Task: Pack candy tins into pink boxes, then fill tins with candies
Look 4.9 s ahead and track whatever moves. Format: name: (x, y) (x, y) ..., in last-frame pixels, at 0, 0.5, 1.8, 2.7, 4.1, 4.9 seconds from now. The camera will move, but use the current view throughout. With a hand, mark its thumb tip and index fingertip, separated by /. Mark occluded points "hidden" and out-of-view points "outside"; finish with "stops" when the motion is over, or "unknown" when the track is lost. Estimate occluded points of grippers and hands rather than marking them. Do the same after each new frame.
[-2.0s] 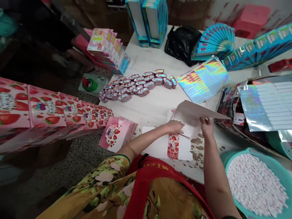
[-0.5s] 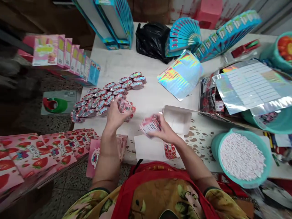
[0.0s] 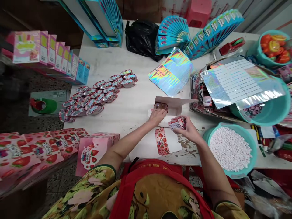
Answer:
bunch of oval candy tins: (161, 108) (152, 105) hidden hidden (164, 111) (164, 111)
bunch of oval candy tins: (177, 123) (170, 111) (170, 107) stops
bunch of oval candy tins: hidden (113, 79) (125, 83) (130, 103) (160, 115) (156, 120)
bunch of oval candy tins: hidden (126, 80) (129, 80) (123, 79) (170, 117) (166, 121)
left hand: (163, 114)/(167, 110) (157, 121)/(162, 121) (128, 88)/(124, 81) (131, 107)/(126, 100) (164, 122)/(168, 111) (152, 115)/(147, 108)
right hand: (175, 129)/(180, 117) (171, 116)/(171, 106) (131, 91)/(129, 77) (121, 86)/(124, 75) (169, 124)/(170, 111) (173, 119)/(178, 112)

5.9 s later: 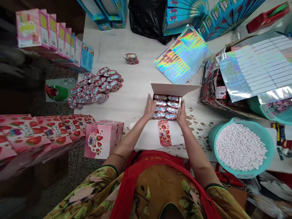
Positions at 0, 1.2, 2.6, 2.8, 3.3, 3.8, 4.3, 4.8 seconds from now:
left hand: (156, 101)/(153, 93) (165, 121)/(170, 108) (173, 119)/(176, 112) (164, 119)/(164, 109) (151, 116)/(150, 116) (151, 117)/(149, 117) (164, 118)/(170, 110) (165, 114)/(160, 104)
right hand: (180, 107)/(183, 100) (171, 119)/(172, 111) (175, 121)/(177, 113) (175, 120)/(177, 113) (175, 119)/(175, 116) (174, 119)/(176, 114) (175, 120)/(177, 115) (174, 110)/(176, 109)

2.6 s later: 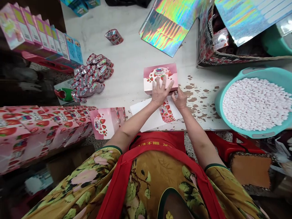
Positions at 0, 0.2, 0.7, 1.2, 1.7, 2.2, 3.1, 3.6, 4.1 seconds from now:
pink strawberry box: (161, 79) (160, 78) (160, 78) (158, 79) (158, 79) (160, 79) (93, 127) stops
pink strawberry box, folded from a flat blank: (166, 113) (166, 113) (166, 113) (166, 113) (166, 113) (166, 113) (166, 113) (166, 113) (164, 101)
left hand: (170, 89)/(172, 81) (159, 91)/(158, 81) (146, 90)/(144, 91) (148, 93)/(145, 94) (160, 90)/(165, 81) (160, 86)/(154, 77) (85, 145)/(94, 134) unknown
right hand: (174, 93)/(175, 85) (174, 92)/(175, 84) (173, 91)/(173, 88) (172, 91)/(174, 86) (174, 92)/(175, 86) (170, 80)/(173, 80) unknown

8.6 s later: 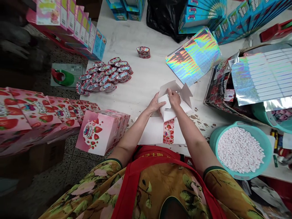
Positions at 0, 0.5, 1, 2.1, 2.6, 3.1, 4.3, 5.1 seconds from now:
pink strawberry box, folded from a flat blank: (172, 102) (174, 104) (169, 106) (170, 108) (170, 109) (170, 109) (170, 112) (188, 100)
left hand: (166, 102)/(162, 92) (165, 100)/(160, 95) (162, 100)/(157, 95) (170, 107)/(169, 95) (170, 110)/(170, 95) (169, 110)/(170, 97) (171, 110)/(173, 110) (174, 118)/(175, 118)
right hand: (169, 88)/(168, 96) (175, 101)/(175, 100) (176, 104)/(176, 93) (174, 97)/(176, 93) (165, 100)/(167, 98) (165, 92)/(165, 91) (181, 118)/(185, 116) (198, 99)/(197, 100)

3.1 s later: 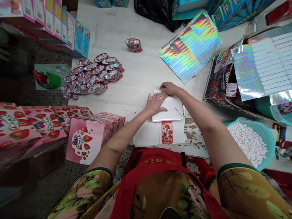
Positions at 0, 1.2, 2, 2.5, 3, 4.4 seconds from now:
pink strawberry box, folded from a flat blank: (167, 108) (167, 112) (186, 98) (178, 100) (178, 104) (178, 105)
pile of oval candy tins: (93, 75) (93, 75) (93, 75) (93, 75) (93, 75) (110, 74)
left hand: (166, 110)/(167, 95) (167, 110)/(170, 110) (172, 119)/(172, 119) (175, 123)/(173, 110) (174, 115)/(177, 107) (112, 71)/(111, 77)
right hand: (161, 90)/(161, 89) (179, 118)/(183, 115) (197, 97)/(196, 97) (188, 97)/(191, 100) (189, 101)/(194, 95) (163, 124)/(166, 122)

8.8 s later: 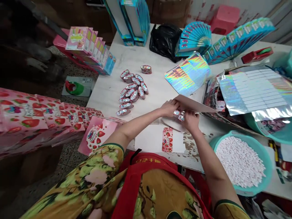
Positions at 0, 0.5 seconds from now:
bunch of oval candy tins: (177, 113) (174, 108)

